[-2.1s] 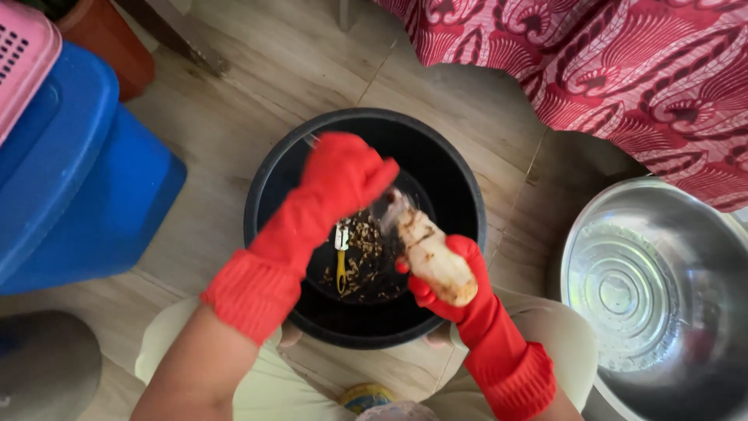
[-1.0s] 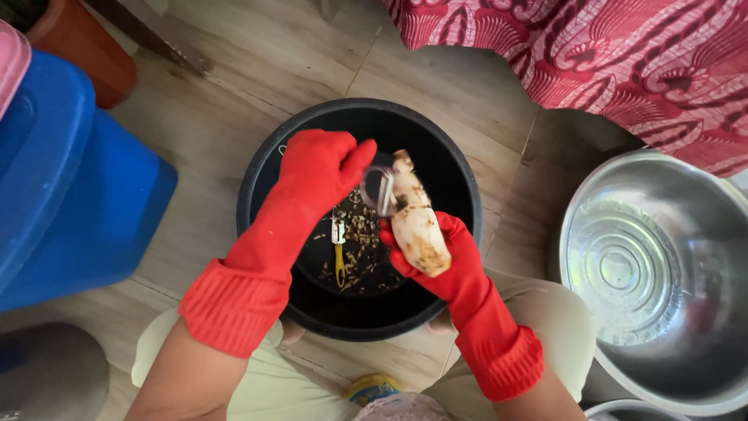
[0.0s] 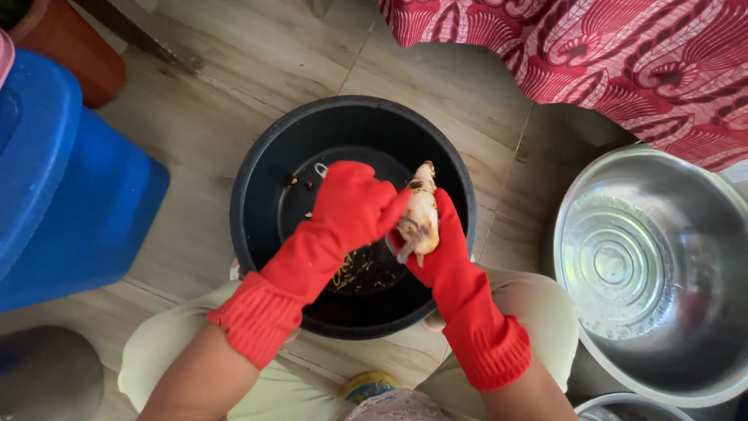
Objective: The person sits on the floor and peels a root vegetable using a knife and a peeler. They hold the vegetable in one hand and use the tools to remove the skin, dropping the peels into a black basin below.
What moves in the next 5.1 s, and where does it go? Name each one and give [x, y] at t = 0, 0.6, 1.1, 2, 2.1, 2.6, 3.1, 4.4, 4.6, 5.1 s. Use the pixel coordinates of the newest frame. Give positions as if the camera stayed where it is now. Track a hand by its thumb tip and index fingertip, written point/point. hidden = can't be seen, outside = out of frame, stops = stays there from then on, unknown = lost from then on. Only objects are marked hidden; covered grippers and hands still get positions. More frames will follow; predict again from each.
pale root vegetable: [421, 212] [429, 207] [431, 206] [403, 224] [406, 221] [401, 233] [388, 238] [408, 267] stops
metal wire-handled peeler: [400, 241] [394, 213] [359, 206] [368, 286] stops
yellow-handled peeling knife: [338, 269] [338, 269] [335, 242] [334, 229] [339, 230] [333, 246] [358, 238] [370, 260] [378, 258] [369, 261]
left hand: [409, 201]/[379, 211] [391, 176]/[360, 192] [348, 193]/[341, 213] [350, 254]/[333, 258] [350, 255]/[332, 261] [333, 249]/[338, 253] [361, 234]/[356, 217] [358, 239]/[362, 229] [364, 247]/[365, 229] [370, 232]/[372, 213]
right hand: [448, 197]/[414, 185] [456, 203]/[431, 192] [451, 190]/[422, 187] [395, 224]/[402, 209] [399, 215]/[401, 207] [401, 218]/[401, 217] [365, 245]/[379, 204] [390, 281]/[406, 236] [394, 281]/[410, 236] [411, 268]/[407, 239]

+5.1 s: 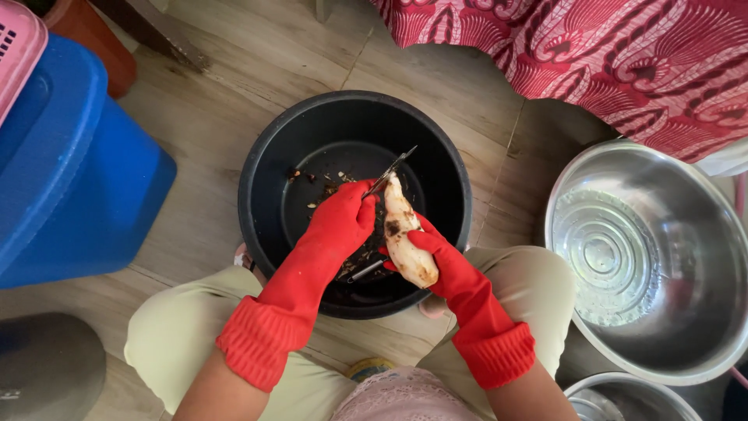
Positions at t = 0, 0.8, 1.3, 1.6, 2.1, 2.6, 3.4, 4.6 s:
pale root vegetable: [404, 235] [419, 246] [424, 246] [409, 251] [421, 245] [426, 253] [432, 251] [416, 247]
yellow-handled peeling knife: [379, 185] [389, 209] [389, 203] [379, 208] [397, 193] [401, 196] [399, 212] [392, 185]
left hand: [372, 198]/[373, 182] [368, 221]/[387, 197] [377, 211]/[384, 199] [369, 217]/[372, 212] [387, 210]/[393, 191] [402, 207]/[403, 179] [409, 220]/[408, 180] [386, 199]/[390, 176]
right hand: [410, 230]/[406, 208] [429, 228]/[395, 244] [441, 226]/[402, 254] [414, 240]/[386, 243] [438, 227]/[398, 238] [442, 228]/[399, 243] [447, 225]/[404, 234] [431, 222]/[390, 239]

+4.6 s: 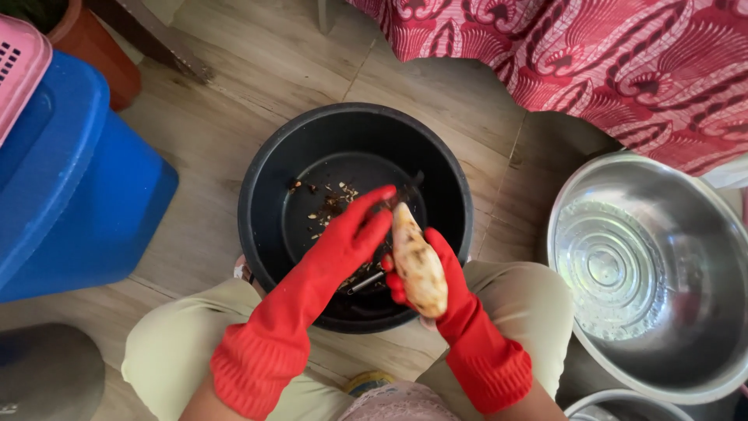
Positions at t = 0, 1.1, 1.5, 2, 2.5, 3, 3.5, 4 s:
pale root vegetable: [417, 262] [445, 214] [445, 210] [440, 217] [441, 212] [444, 210] [435, 219] [429, 219]
yellow-handled peeling knife: [393, 201] [411, 233] [407, 233] [405, 230] [409, 237] [411, 234] [408, 232] [397, 237]
left hand: [387, 215]/[391, 191] [403, 248]/[409, 221] [396, 244]/[401, 224] [393, 233]/[397, 223] [396, 245]/[402, 228] [403, 240]/[407, 228] [401, 242]/[403, 229] [386, 241]/[390, 229]
right hand: [433, 237]/[391, 253] [414, 239]/[451, 175] [404, 241]/[450, 173] [406, 241]/[440, 176] [405, 241]/[446, 171] [405, 235]/[445, 172] [401, 243]/[435, 184] [397, 248]/[426, 180]

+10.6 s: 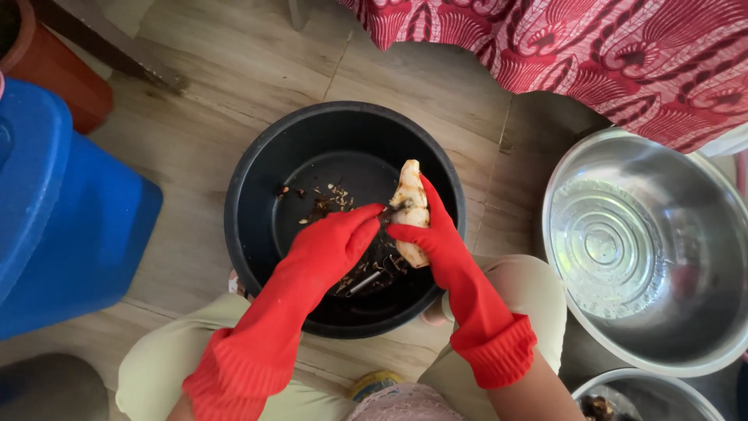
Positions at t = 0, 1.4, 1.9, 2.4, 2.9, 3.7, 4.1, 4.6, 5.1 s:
yellow-handled peeling knife: [387, 212] [388, 218] [394, 236] [396, 220] [395, 231] [396, 227] [392, 214] [395, 197] [406, 242]
left hand: [373, 223]/[377, 210] [385, 223]/[378, 201] [381, 244]/[385, 224] [385, 229]/[389, 211] [378, 244]/[383, 222] [385, 238]/[388, 215] [386, 230]/[383, 202] [382, 211]/[388, 190] [397, 253]/[402, 220]
right hand: [385, 225]/[422, 171] [375, 245]/[400, 189] [384, 256]/[407, 186] [378, 243]/[407, 184] [381, 246]/[396, 194] [381, 246]/[403, 189] [373, 246]/[401, 191] [381, 222]/[392, 177] [387, 216]/[400, 173]

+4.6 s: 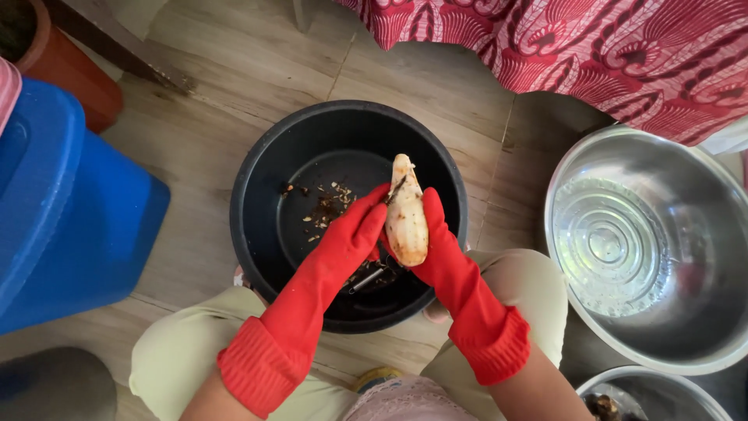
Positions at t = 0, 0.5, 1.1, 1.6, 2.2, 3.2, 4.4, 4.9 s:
pale root vegetable: [406, 213] [414, 207] [414, 209] [410, 220] [399, 222] [392, 230] [408, 217] [409, 219]
yellow-handled peeling knife: [392, 194] [403, 238] [405, 240] [400, 208] [388, 199] [363, 197] [402, 241] [401, 241]
left hand: [379, 207]/[385, 187] [394, 249]/[400, 216] [398, 254]/[400, 227] [405, 228]/[396, 214] [378, 211]/[380, 198] [367, 215]/[357, 196] [396, 255]/[395, 226] [395, 250]/[394, 229]
right hand: [378, 218]/[389, 175] [384, 212]/[397, 171] [381, 214]/[395, 170] [379, 222]/[395, 176] [381, 227]/[398, 180] [376, 259]/[399, 203] [427, 201]/[398, 202] [423, 206]/[392, 204]

